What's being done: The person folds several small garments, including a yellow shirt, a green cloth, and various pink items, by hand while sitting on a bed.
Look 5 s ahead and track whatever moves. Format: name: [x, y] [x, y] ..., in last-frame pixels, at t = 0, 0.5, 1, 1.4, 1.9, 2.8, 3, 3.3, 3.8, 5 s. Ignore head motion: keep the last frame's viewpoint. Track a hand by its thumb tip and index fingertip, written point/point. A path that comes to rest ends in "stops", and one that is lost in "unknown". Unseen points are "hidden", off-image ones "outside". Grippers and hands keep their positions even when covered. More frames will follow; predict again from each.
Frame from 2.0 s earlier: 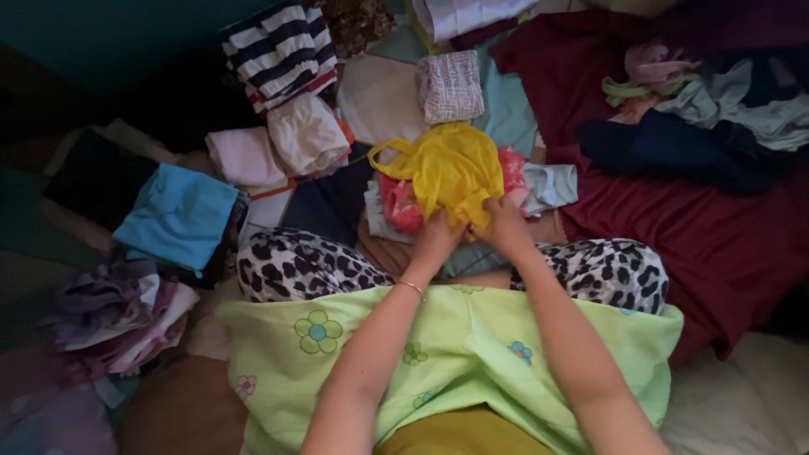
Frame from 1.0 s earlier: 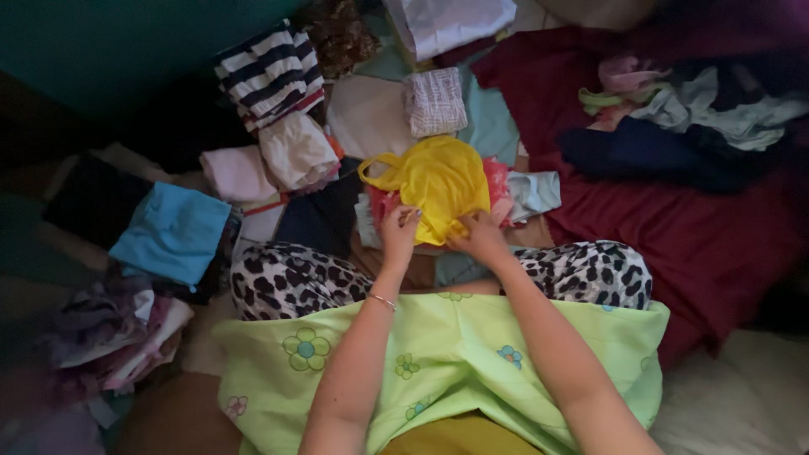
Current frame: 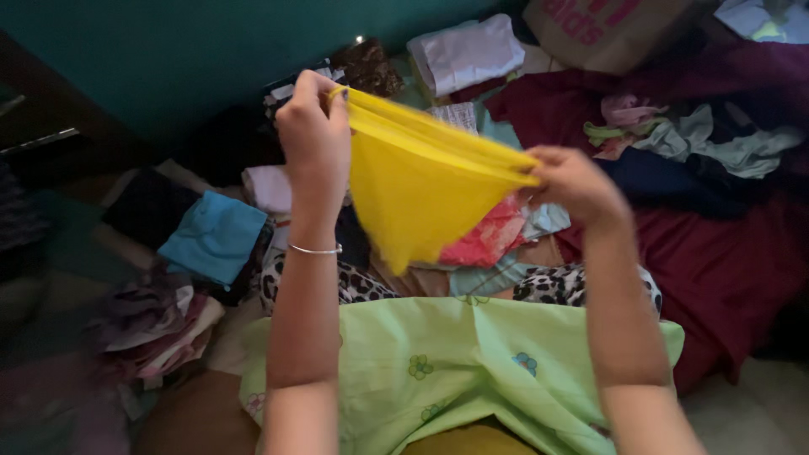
yellow camisole: [423, 177] [451, 197] [465, 177] [471, 169] [454, 225] [434, 188] [436, 189] [502, 229] [458, 253] [467, 216]
left hand: [342, 83]/[336, 84] [357, 120]/[350, 119] [386, 148]/[389, 129] [388, 112]/[391, 109] [488, 179]/[482, 158] [406, 140]/[423, 137] [373, 140]/[380, 139] [507, 239]/[487, 208] [460, 229]/[484, 216] [440, 276]/[444, 263]
right hand: [535, 175]/[516, 163] [567, 145]/[553, 141] [594, 145]/[575, 135] [591, 118]/[575, 112] [517, 165]/[494, 153] [491, 206]/[485, 200] [551, 182]/[541, 176] [531, 222]/[510, 208] [493, 265]/[472, 225] [516, 277]/[509, 263]

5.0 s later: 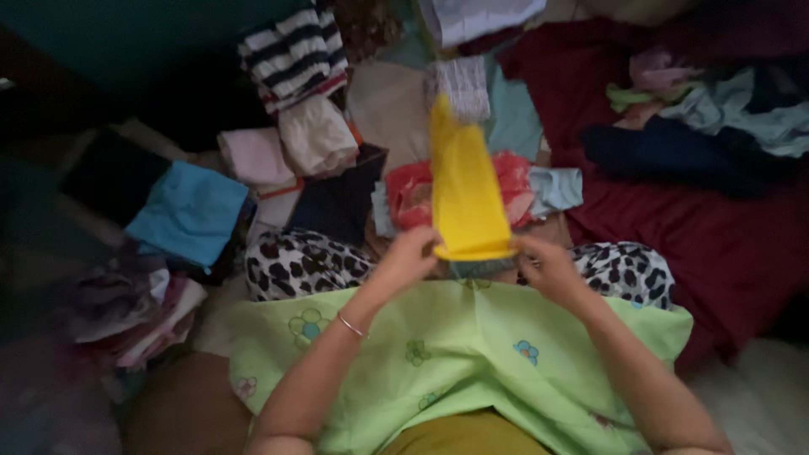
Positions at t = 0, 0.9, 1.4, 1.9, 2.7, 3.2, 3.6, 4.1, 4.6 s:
yellow camisole: [468, 190] [449, 130] [451, 130] [480, 175] [456, 209] [429, 189] [280, 142] [259, 155] [248, 142]
left hand: [436, 254]/[441, 240] [441, 187]/[441, 172] [441, 160]/[432, 159] [447, 111]/[447, 116] [430, 207]/[427, 186] [410, 175]/[402, 161] [260, 144]/[242, 119] [229, 154]/[207, 129] [277, 143]/[255, 114]
right hand: [517, 255]/[510, 241] [465, 182]/[467, 150] [486, 163]/[479, 148] [513, 120]/[504, 118] [493, 196]/[484, 183] [463, 175]/[463, 167] [323, 141]/[321, 109] [489, 146]/[481, 135] [639, 124]/[640, 110]

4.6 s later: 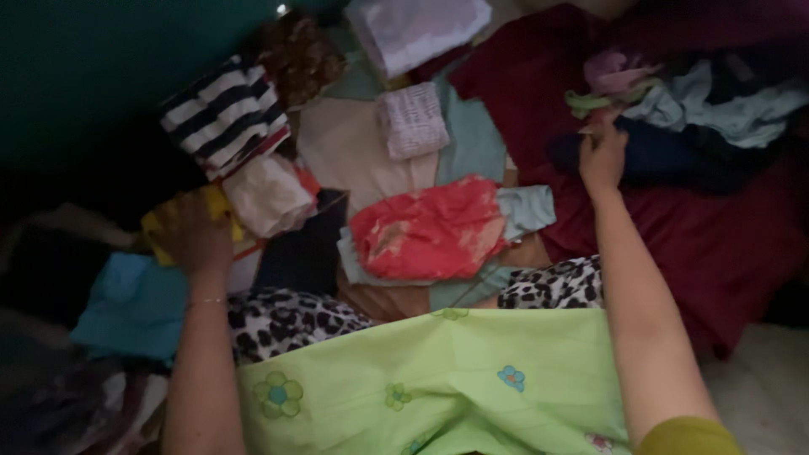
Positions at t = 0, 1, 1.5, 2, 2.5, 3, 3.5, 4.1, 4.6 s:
yellow camisole: [192, 222] [181, 248] stops
light green tank top: [597, 101] [470, 186] [427, 194] [435, 189] [466, 237] [458, 176] [438, 245] [434, 227] [431, 220]
left hand: [225, 215]/[196, 189] [441, 224]/[418, 193] [364, 250]/[355, 231] [385, 249]/[367, 225] [353, 265]/[350, 244] [282, 176]/[282, 166] [351, 325]/[354, 321] [340, 215]/[338, 207] [339, 207]/[335, 207]
right hand: [593, 139]/[592, 125] [700, 246]/[724, 151] [525, 181]/[520, 172] [430, 213]/[428, 204] [542, 180]/[540, 168] [617, 106]/[603, 100] [587, 271]/[576, 267] [497, 173]/[496, 164] [503, 167]/[494, 160]

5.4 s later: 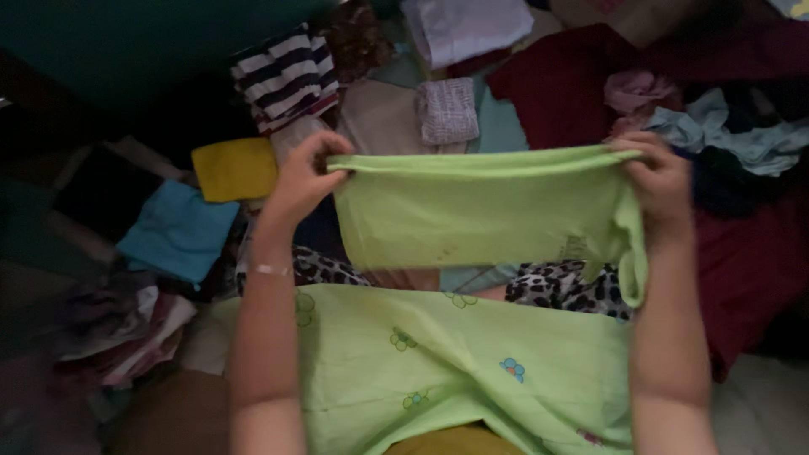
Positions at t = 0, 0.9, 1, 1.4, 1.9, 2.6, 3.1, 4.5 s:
light green tank top: [487, 209] [464, 212] [464, 212] [462, 210] [443, 210] [408, 209] [433, 206] [438, 214]
left hand: [347, 172]/[346, 156] [368, 184]/[368, 173] [369, 185]/[369, 176] [367, 188]/[365, 172] [422, 208]/[419, 198] [404, 179]/[410, 176] [440, 194]/[451, 178] [438, 212]/[433, 203]
right hand: [625, 165]/[615, 156] [550, 180]/[550, 167] [545, 194]/[557, 180] [551, 201]/[556, 188] [517, 196]/[515, 210] [435, 202]/[428, 191] [482, 186]/[476, 179] [461, 230]/[458, 208]

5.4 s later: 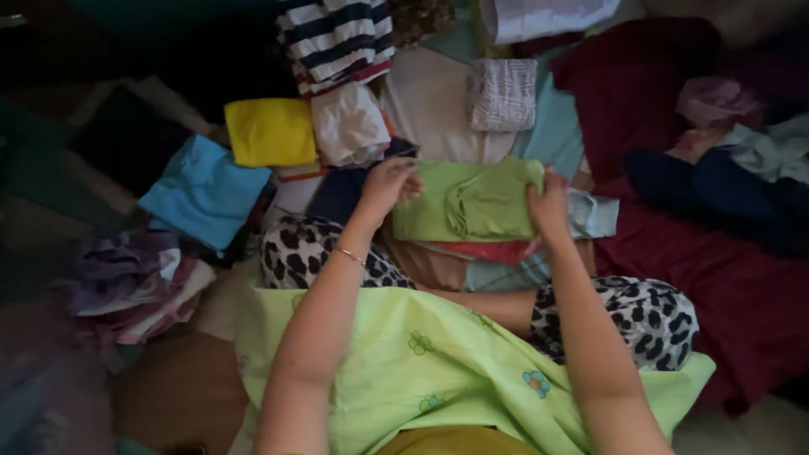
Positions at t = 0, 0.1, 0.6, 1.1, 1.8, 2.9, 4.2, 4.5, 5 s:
light green tank top: [470, 201] [459, 198] [436, 199] [435, 186] [201, 197] stops
pink underwear: [717, 100] [717, 100] [717, 100] [717, 100] hidden [765, 105] [512, 195] [500, 194] [527, 205]
left hand: [413, 167]/[417, 171] [404, 165]/[411, 174] [419, 192]/[412, 187] [409, 172]/[412, 173] [201, 174]/[158, 138] [533, 296]/[545, 279] [474, 226]/[471, 196] [441, 176]/[440, 163] [383, 147]/[385, 144]
right hand: [530, 185]/[533, 171] [501, 185]/[511, 173] [464, 175]/[466, 177] [454, 176]/[442, 160] [290, 173]/[290, 157] [693, 143]/[708, 136] [472, 239]/[473, 231] [543, 209]/[547, 199] [656, 199]/[641, 177]

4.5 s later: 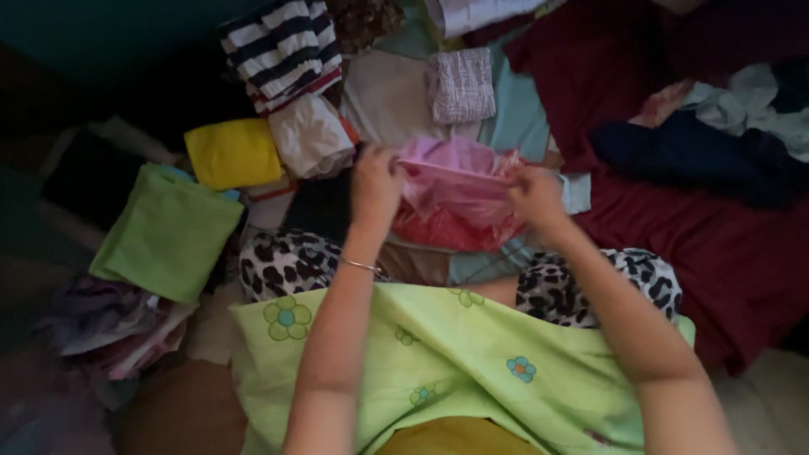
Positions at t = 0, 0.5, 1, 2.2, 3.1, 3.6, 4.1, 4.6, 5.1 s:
pink underwear: [456, 177] [470, 187] [488, 225] [449, 226] [440, 175] [444, 203] [443, 214] [440, 195] [439, 193]
left hand: [402, 169]/[399, 156] [333, 146]/[334, 143] [351, 183]/[362, 172] [437, 238]/[442, 241] [431, 180]/[428, 160] [435, 235]/[431, 226] [430, 241]/[432, 226] [426, 203]/[424, 188] [434, 187]/[425, 180]
right hand: [512, 189]/[514, 179] [609, 161]/[592, 142] [624, 173]/[606, 180] [430, 208]/[429, 188] [482, 155]/[479, 141] [471, 230]/[472, 220] [461, 260]/[461, 240] [481, 212]/[473, 205] [463, 206]/[462, 202]

